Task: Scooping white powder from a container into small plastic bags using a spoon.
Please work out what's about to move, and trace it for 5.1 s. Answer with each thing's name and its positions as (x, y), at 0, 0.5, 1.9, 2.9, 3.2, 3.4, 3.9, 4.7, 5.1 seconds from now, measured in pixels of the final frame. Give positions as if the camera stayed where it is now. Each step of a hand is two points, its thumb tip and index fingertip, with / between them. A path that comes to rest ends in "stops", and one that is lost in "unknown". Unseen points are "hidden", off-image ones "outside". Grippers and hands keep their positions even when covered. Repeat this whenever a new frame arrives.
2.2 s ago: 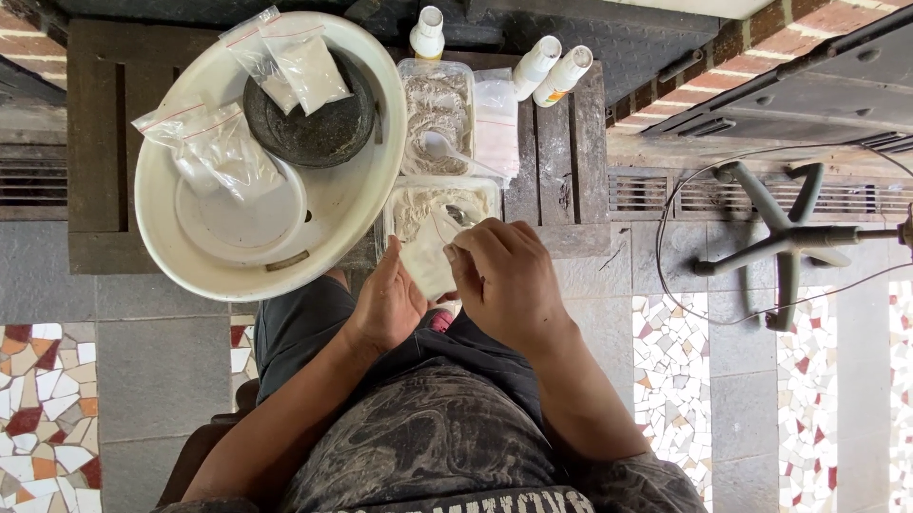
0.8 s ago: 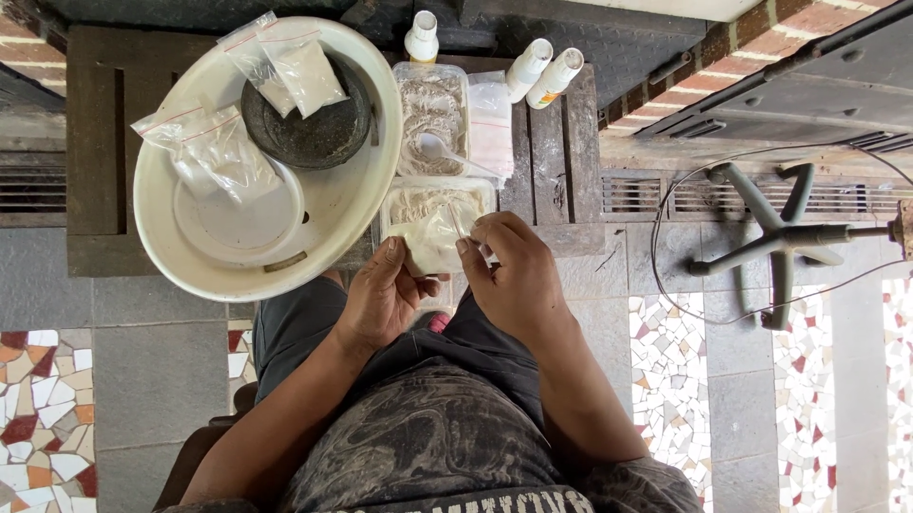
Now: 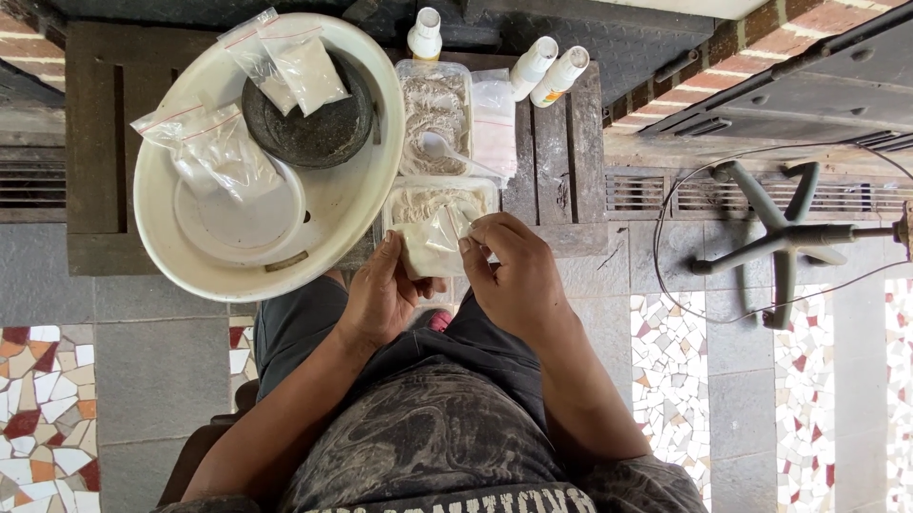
small clear zip bag of powder: (432, 242) (431, 246) (413, 259) (391, 262) (394, 254) (395, 253) (405, 233) (409, 242) (412, 242)
metal spoon: hidden hidden (486, 228) (471, 209) (481, 209) (491, 209) (535, 215) (517, 220) (509, 225)
left hand: (394, 234)/(427, 241) (393, 236)/(421, 243) (370, 225)/(392, 239) (351, 223)/(370, 240) (354, 220)/(373, 240) (354, 219)/(375, 237) (359, 224)/(381, 233) (365, 226)/(387, 234) (368, 227)/(387, 237)
right hand: (464, 241)/(468, 248) (469, 242)/(474, 247) (518, 217)/(519, 218) (495, 204)/(484, 202) (515, 200)/(500, 202) (527, 196)/(508, 204) (611, 195)/(578, 205) (584, 203)/(553, 212) (567, 204)/(538, 214)

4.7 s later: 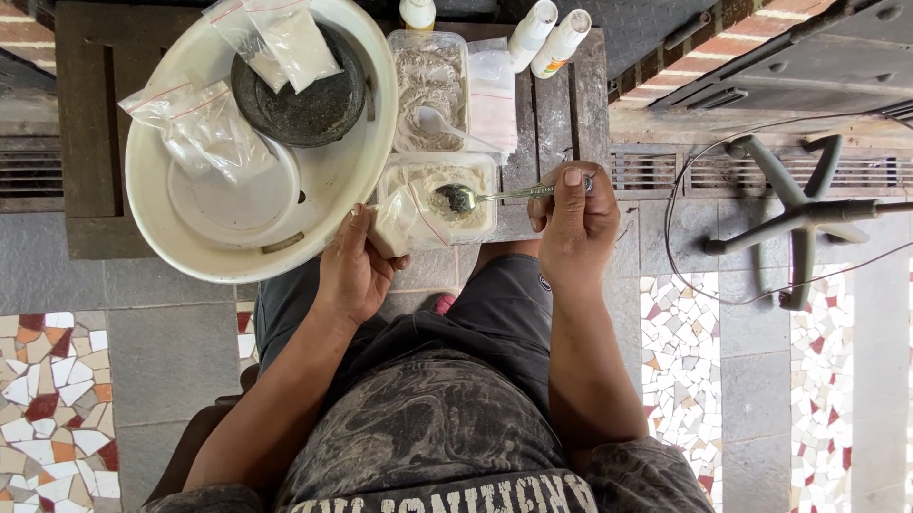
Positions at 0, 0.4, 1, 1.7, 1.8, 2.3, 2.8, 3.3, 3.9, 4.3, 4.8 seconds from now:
small clear zip bag of powder: (404, 221) (407, 221) (414, 221) (412, 216) (411, 215) (400, 215) (390, 220) (377, 215) (378, 218) (390, 228) (402, 225)
metal spoon: (511, 194) (502, 199) (465, 206) (471, 200) (475, 199) (519, 184) (492, 200) (464, 202) (492, 179) (499, 173) (510, 185)
left hand: (358, 205)/(381, 213) (362, 206)/(382, 216) (365, 208)/(388, 207) (356, 207)/(389, 202) (355, 205)/(391, 201) (344, 211)/(385, 207) (335, 212)/(379, 210) (322, 211)/(363, 206) (322, 208)/(366, 205) (347, 209)/(383, 211) (361, 211)/(388, 206)
right hand: (581, 174)/(549, 185) (563, 175)/(532, 188) (512, 189)/(492, 200) (519, 192)/(497, 203) (526, 191)/(502, 200) (599, 180)/(570, 174) (533, 195)/(511, 196) (493, 200)/(484, 197) (522, 184)/(514, 178) (542, 172)/(524, 172) (580, 169)/(551, 174)

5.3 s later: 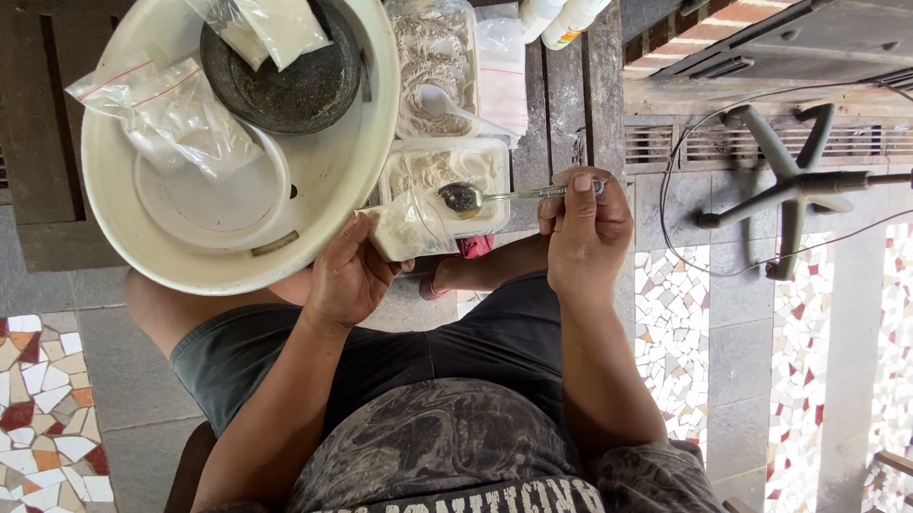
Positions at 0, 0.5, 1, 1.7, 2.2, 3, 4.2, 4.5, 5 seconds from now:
metal spoon: (519, 194) (539, 196) (461, 233) (519, 186) (516, 191) (530, 186) (502, 196) (529, 189) (529, 194)
right hand: (589, 178)/(559, 184) (628, 180)/(589, 182) (493, 233)/(486, 250) (564, 176)/(541, 179) (562, 171)/(538, 178) (608, 163)/(576, 168) (546, 176)/(526, 183) (597, 167)/(567, 175) (607, 171)/(574, 177)

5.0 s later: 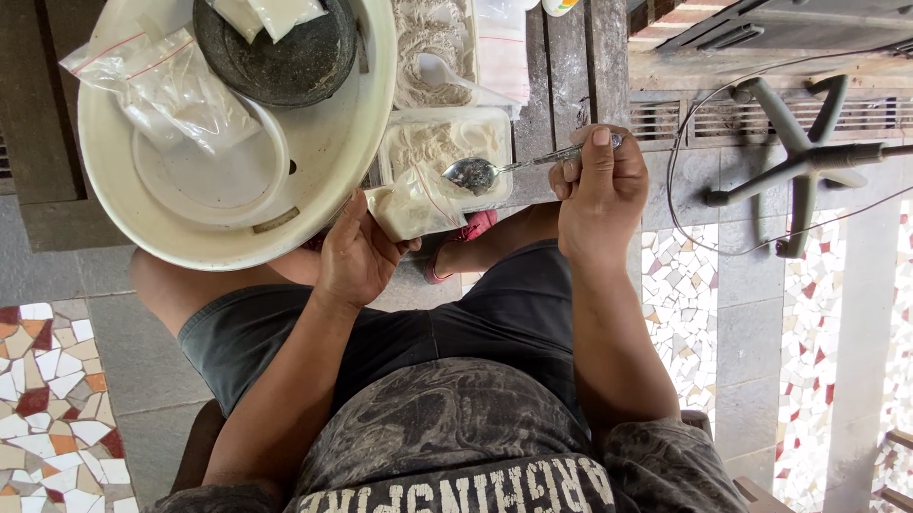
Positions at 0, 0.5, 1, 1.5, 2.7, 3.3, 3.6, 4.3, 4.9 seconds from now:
metal spoon: (531, 161) (493, 188) (497, 165) (510, 160) (535, 159) (538, 161) (538, 161) (538, 168) (519, 168)
right hand: (611, 133)/(577, 142) (535, 181)/(516, 196) (541, 147)/(522, 155) (562, 138)/(536, 146) (615, 130)/(582, 137) (617, 128)/(585, 136) (620, 129)/(587, 138) (620, 135)/(586, 144) (582, 145)/(547, 152)

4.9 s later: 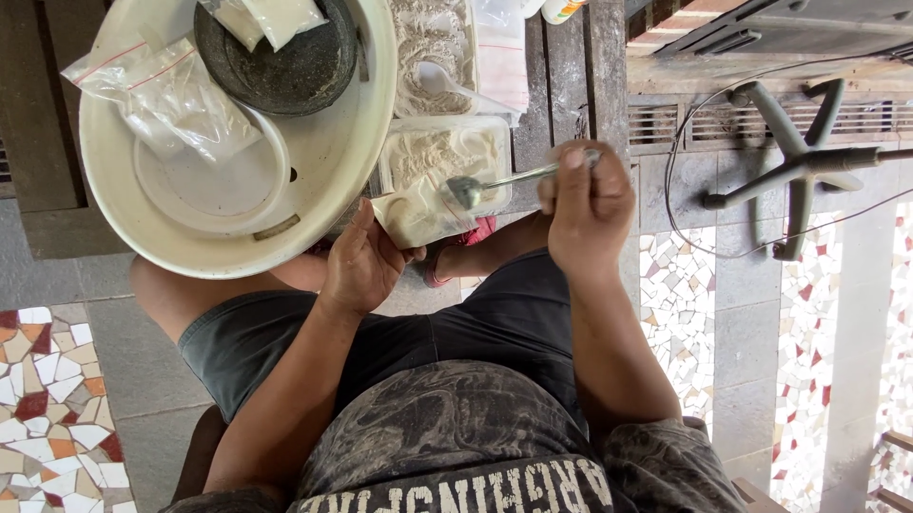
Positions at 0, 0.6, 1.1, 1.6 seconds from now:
small clear zip bag of powder: (422, 212) (409, 205) (336, 185) (405, 213)
metal spoon: (519, 177) (507, 152) (493, 157) (517, 154)
left hand: (361, 197)/(408, 192) (351, 193)/(398, 187) (266, 183)/(324, 158) (342, 196)/(394, 188)
right hand: (582, 155)/(547, 161) (560, 138)/(536, 140) (535, 145)/(515, 147) (569, 140)/(545, 142)

